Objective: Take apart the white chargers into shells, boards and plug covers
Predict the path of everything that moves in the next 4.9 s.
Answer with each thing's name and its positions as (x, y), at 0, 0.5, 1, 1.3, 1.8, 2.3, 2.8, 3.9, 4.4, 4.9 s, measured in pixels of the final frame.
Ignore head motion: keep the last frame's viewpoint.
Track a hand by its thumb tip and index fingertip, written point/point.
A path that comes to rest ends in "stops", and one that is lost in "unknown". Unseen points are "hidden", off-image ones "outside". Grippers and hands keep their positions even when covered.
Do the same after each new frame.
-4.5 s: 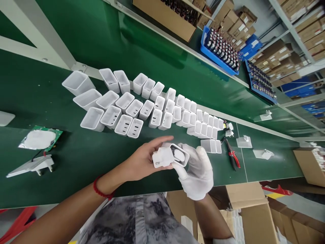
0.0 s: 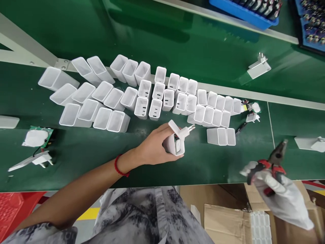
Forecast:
white charger with plug cover: (175, 142) (158, 120) (153, 111) (158, 114) (161, 116) (173, 145) (173, 145) (173, 157) stops
red-handled pliers: hidden (230, 159) (220, 159) (216, 159) (209, 157) (199, 165) (197, 164) (196, 176) (198, 177) (200, 179)
left hand: (181, 154)/(185, 132) (148, 94)/(173, 116) (132, 77)/(171, 108) (139, 83)/(174, 110) (154, 94)/(175, 114) (175, 150)/(183, 137) (169, 145)/(180, 137) (172, 158)/(177, 149) (174, 161)/(178, 150) (175, 160)/(178, 150)

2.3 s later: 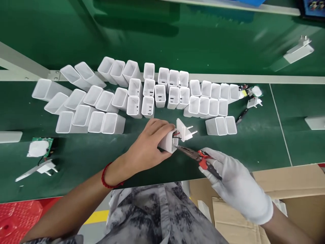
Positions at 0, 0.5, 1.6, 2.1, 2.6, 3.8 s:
white charger with plug cover: (169, 140) (169, 140) (172, 152) (174, 153) (174, 154) (178, 148)
red-handled pliers: (201, 159) (198, 157) (199, 167) (201, 168) (204, 169) hidden
left hand: (172, 145)/(177, 131) (166, 141)/(175, 131) (172, 154)/(175, 144) (174, 157)/(176, 145) (174, 156)/(177, 146) (177, 148)/(181, 140)
right hand: (205, 168)/(198, 158) (202, 163)/(199, 155) (214, 169)/(213, 175) (215, 170)/(215, 175) (218, 170)/(216, 175) unknown

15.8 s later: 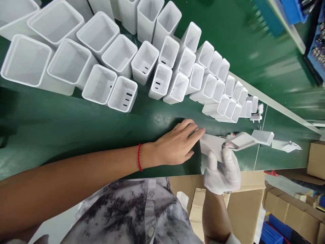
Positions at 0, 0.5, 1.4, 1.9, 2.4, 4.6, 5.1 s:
white charger with plug cover: (215, 146) (213, 142) (231, 151) (240, 156) (261, 171) outside outside
white charger with plug cover: (285, 146) (285, 146) (285, 146) (285, 146) (285, 146) (285, 146) (306, 149)
left hand: (193, 147)/(207, 133) (182, 138)/(203, 128) (202, 159)/(212, 129) (211, 168)/(229, 130) (235, 167)/(261, 160) unknown
right hand: (209, 153)/(227, 151) (211, 149)/(221, 143) (231, 143)/(227, 131) (224, 156)/(251, 151) (213, 159)/(246, 153) unknown

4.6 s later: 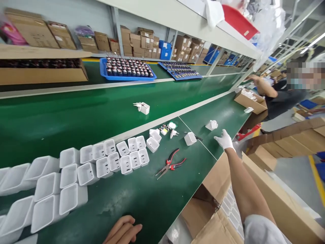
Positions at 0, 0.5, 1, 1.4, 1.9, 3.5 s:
white charger with plug cover: (212, 125) (214, 124) (131, 213) (105, 230) (93, 241) (107, 225)
red-handled pliers: (170, 164) (170, 164) (170, 164) (170, 164) (162, 179) (136, 212)

